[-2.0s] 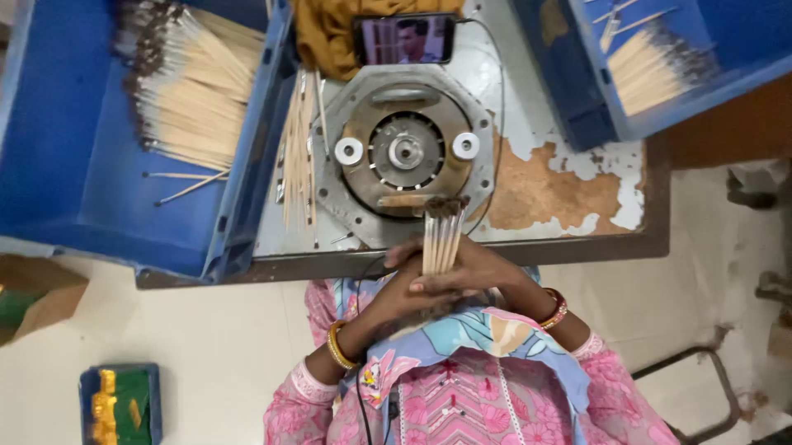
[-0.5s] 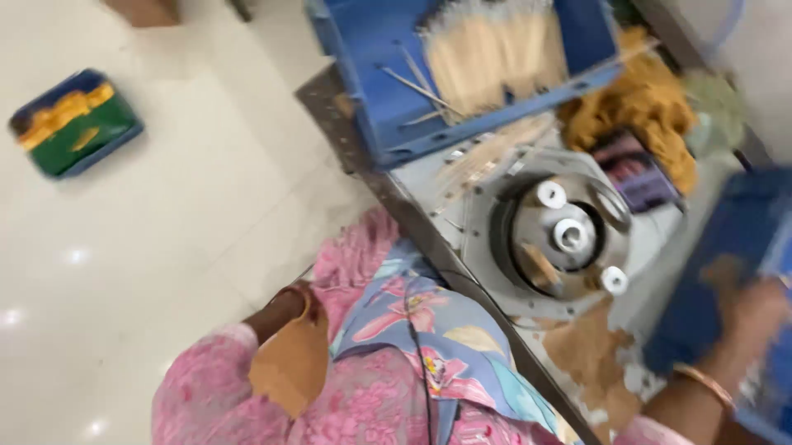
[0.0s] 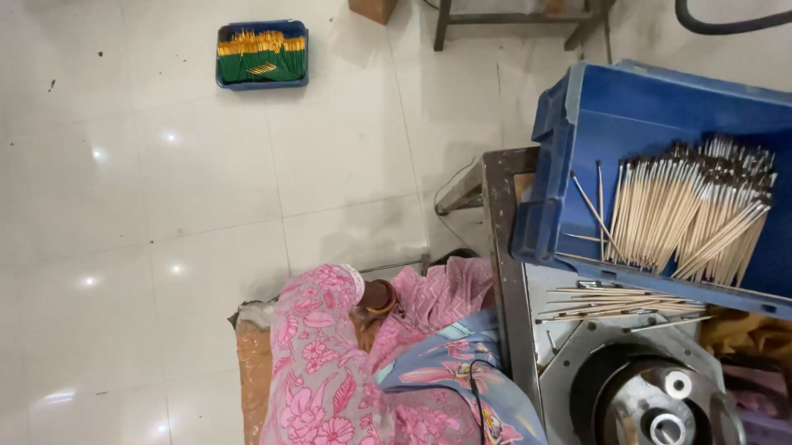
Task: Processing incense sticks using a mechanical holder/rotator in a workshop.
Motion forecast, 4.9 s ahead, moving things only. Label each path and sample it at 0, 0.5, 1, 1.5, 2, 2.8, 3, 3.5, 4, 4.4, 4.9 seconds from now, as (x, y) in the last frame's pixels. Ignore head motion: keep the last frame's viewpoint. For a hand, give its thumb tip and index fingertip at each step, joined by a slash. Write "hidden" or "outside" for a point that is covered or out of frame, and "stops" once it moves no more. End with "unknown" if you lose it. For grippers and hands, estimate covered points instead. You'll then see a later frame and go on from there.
thick bundle of dark-tipped wooden sticks: (650, 213) (650, 213) (650, 213) (650, 213) (650, 213) (650, 213) (681, 187) (612, 195) (705, 218) (647, 211) outside
left hand: (303, 360)/(301, 360) (328, 311)/(325, 311) (380, 259)/(377, 257) (384, 278)/(381, 275) (391, 271)/(389, 268) (619, 193)/(656, 204) (663, 195)/(696, 199) (604, 191)/(609, 185) (639, 198)/(661, 168) (599, 198)/(607, 181) (680, 278)/(687, 253)

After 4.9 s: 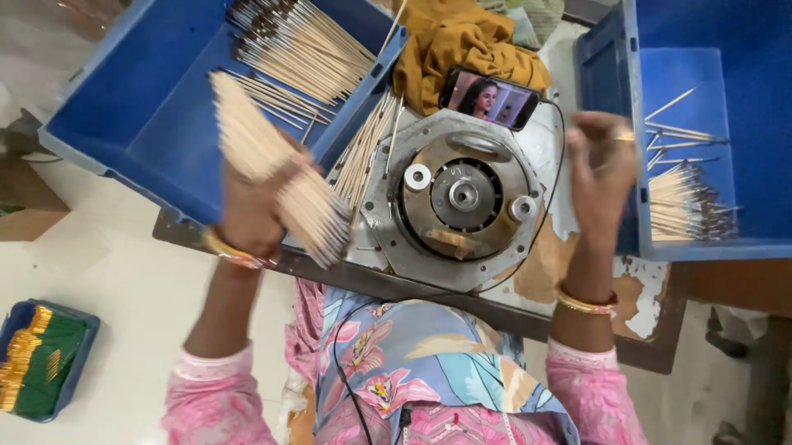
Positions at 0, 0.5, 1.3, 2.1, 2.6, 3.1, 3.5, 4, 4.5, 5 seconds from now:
thick bundle of dark-tipped wooden sticks: (278, 171) (401, 276) (367, 264) (388, 278) (364, 256) (370, 274) (398, 257) (376, 279) (379, 261) (380, 272)
loose bunch of dark-tipped wooden sticks: hidden hidden (546, 196) (472, 236) (555, 198) (488, 202) (434, 268) (474, 200) (523, 227) (496, 206)
left hand: (305, 163)/(288, 144) (420, 269)/(426, 251) (372, 231)/(372, 226) (418, 282)/(415, 254) (398, 255)/(392, 246) (391, 266)/(388, 253) (416, 283)/(408, 251) (387, 271)/(384, 251) (404, 272)/(398, 250) (399, 270)/(395, 249)
right hand: (572, 131)/(581, 121) (400, 236)/(388, 220) (580, 185)/(556, 191) (459, 242)/(452, 234) (535, 200)/(525, 209) (482, 201)/(480, 199) (446, 261)/(451, 245) (476, 207)/(478, 196) (494, 235)/(492, 214) (478, 219)/(472, 209)

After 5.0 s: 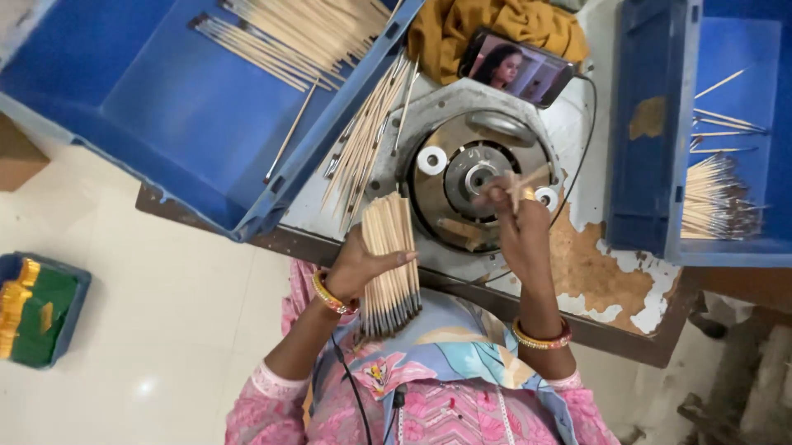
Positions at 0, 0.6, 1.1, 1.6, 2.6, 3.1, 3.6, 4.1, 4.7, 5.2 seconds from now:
thick bundle of dark-tipped wooden sticks: (390, 263) (377, 270) (394, 267) (382, 278) (401, 271) (389, 266) (400, 261) (388, 261) (398, 266) (403, 259)
loose bunch of dark-tipped wooden sticks: (515, 192) (497, 194) (479, 246) (492, 191) (471, 233) (489, 185) (454, 248) (487, 190) (493, 198) (492, 215)
left hand: (406, 254)/(402, 230) (386, 251)/(386, 229) (424, 272)/(421, 237) (395, 263)/(390, 242) (424, 268)/(420, 244) (410, 260)/(406, 240) (424, 267)/(420, 237) (404, 247)/(402, 233) (418, 243)/(413, 239) (424, 259)/(422, 238)
right hand: (494, 204)/(488, 193) (495, 206)/(499, 183) (478, 254)/(482, 240) (496, 203)/(497, 175) (466, 241)/(457, 220) (495, 194)/(500, 173) (459, 257)/(459, 248) (492, 191)/(493, 177) (503, 210)/(505, 199) (487, 207)/(479, 202)

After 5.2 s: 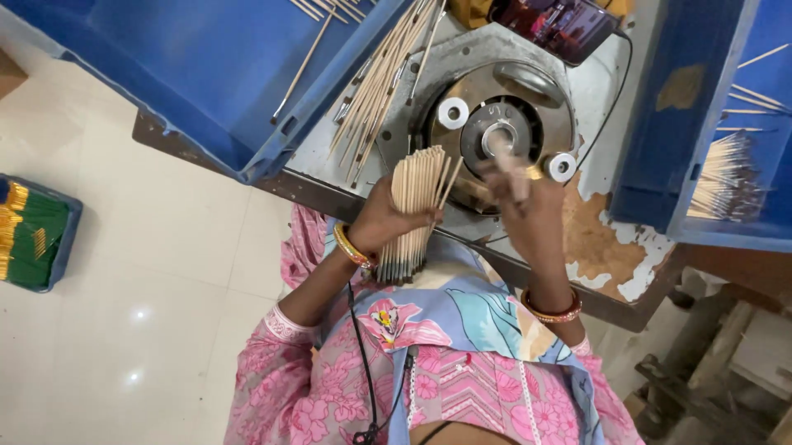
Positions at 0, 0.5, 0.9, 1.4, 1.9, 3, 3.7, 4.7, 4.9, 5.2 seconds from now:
thick bundle of dark-tipped wooden sticks: (411, 214) (396, 219) (411, 214) (392, 209) (392, 211) (392, 214) (381, 213) (399, 211) (404, 207) (391, 218)
loose bunch of dark-tipped wooden sticks: (514, 176) (504, 152) (485, 192) (525, 151) (504, 147) (520, 160) (504, 145) (516, 162) (489, 182) (503, 145)
left hand: (434, 216)/(433, 194) (410, 191)/(411, 184) (433, 219)/(427, 180) (412, 193)/(407, 174) (413, 202)/(410, 191) (415, 203)/(412, 184) (401, 200)/(396, 176) (419, 200)/(420, 180) (430, 213)/(435, 186) (412, 203)/(405, 181)
right hand: (510, 167)/(500, 160) (505, 162)/(508, 139) (496, 194)/(488, 179) (522, 163)/(527, 152) (510, 153)/(512, 141) (497, 165)/(501, 165) (505, 150)/(516, 128) (489, 168)/(488, 154) (481, 192)/(485, 173) (509, 154)/(516, 140)

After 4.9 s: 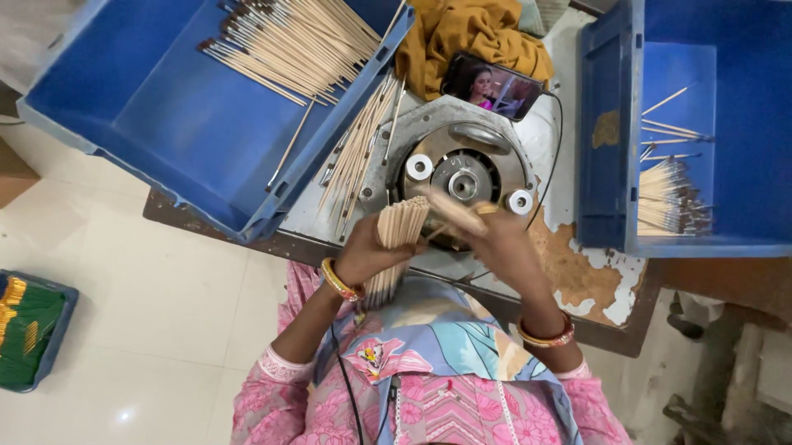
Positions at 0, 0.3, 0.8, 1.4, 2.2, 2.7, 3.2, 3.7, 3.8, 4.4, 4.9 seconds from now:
thick bundle of dark-tipped wooden sticks: (394, 247) (384, 258) (394, 247) (374, 254) (381, 256) (394, 249) (393, 248) (383, 259) (379, 261) (384, 263) (396, 246)
loose bunch of dark-tipped wooden sticks: (464, 218) (474, 187) (449, 228) (470, 187) (478, 189) (483, 186) (439, 235) (474, 185) (474, 186) (475, 191) (437, 236)
left hand: (417, 250)/(419, 226) (401, 243)/(394, 225) (419, 248)/(421, 217) (391, 240)/(387, 224) (397, 245)/(392, 224) (416, 238)/(411, 224) (417, 247)/(413, 227) (393, 240)/(395, 230) (392, 247)/(390, 230) (400, 233)/(400, 224) (420, 248)/(418, 220)
right hand: (458, 226)/(460, 211) (481, 194)/(485, 182) (449, 236)/(458, 229) (467, 203)/(466, 197) (473, 195)/(475, 179) (494, 198)/(496, 180) (440, 234)/(448, 222) (482, 195)/(485, 181) (479, 194)/(483, 184) (486, 201)/(488, 186) (441, 240)/(450, 226)

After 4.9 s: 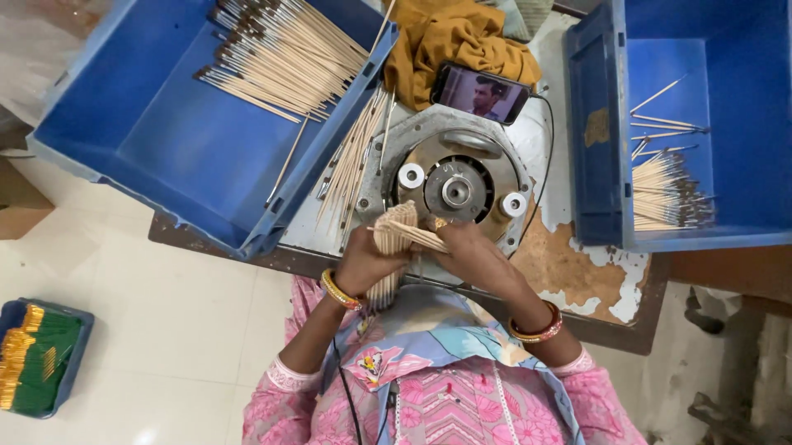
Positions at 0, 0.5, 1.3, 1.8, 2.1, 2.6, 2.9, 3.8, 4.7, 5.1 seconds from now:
thick bundle of dark-tipped wooden sticks: (389, 252) (377, 268) (381, 269) (402, 268) (401, 267) (398, 269) (377, 260) (380, 261) (390, 257) (362, 257)
loose bunch of dark-tipped wooden sticks: (428, 240) (466, 193) (462, 194) (474, 215) (471, 214) (470, 218) (485, 232) (656, 190) (653, 149) (653, 149)
left hand: (412, 252)/(409, 226) (388, 252)/(389, 238) (394, 250)/(392, 237) (419, 258)/(419, 242) (423, 261)/(418, 242) (422, 265)/(416, 245) (400, 243)/(392, 233) (394, 251)/(388, 232) (413, 252)/(408, 230) (379, 244)/(375, 233)
right hand: (432, 244)/(440, 229) (472, 205)/(474, 184) (468, 200)/(470, 179) (451, 226)/(459, 234) (446, 228)/(453, 228) (440, 230)/(445, 238) (460, 232)/(456, 228) (626, 208)/(628, 201) (586, 163)/(593, 160) (574, 175)/(554, 187)

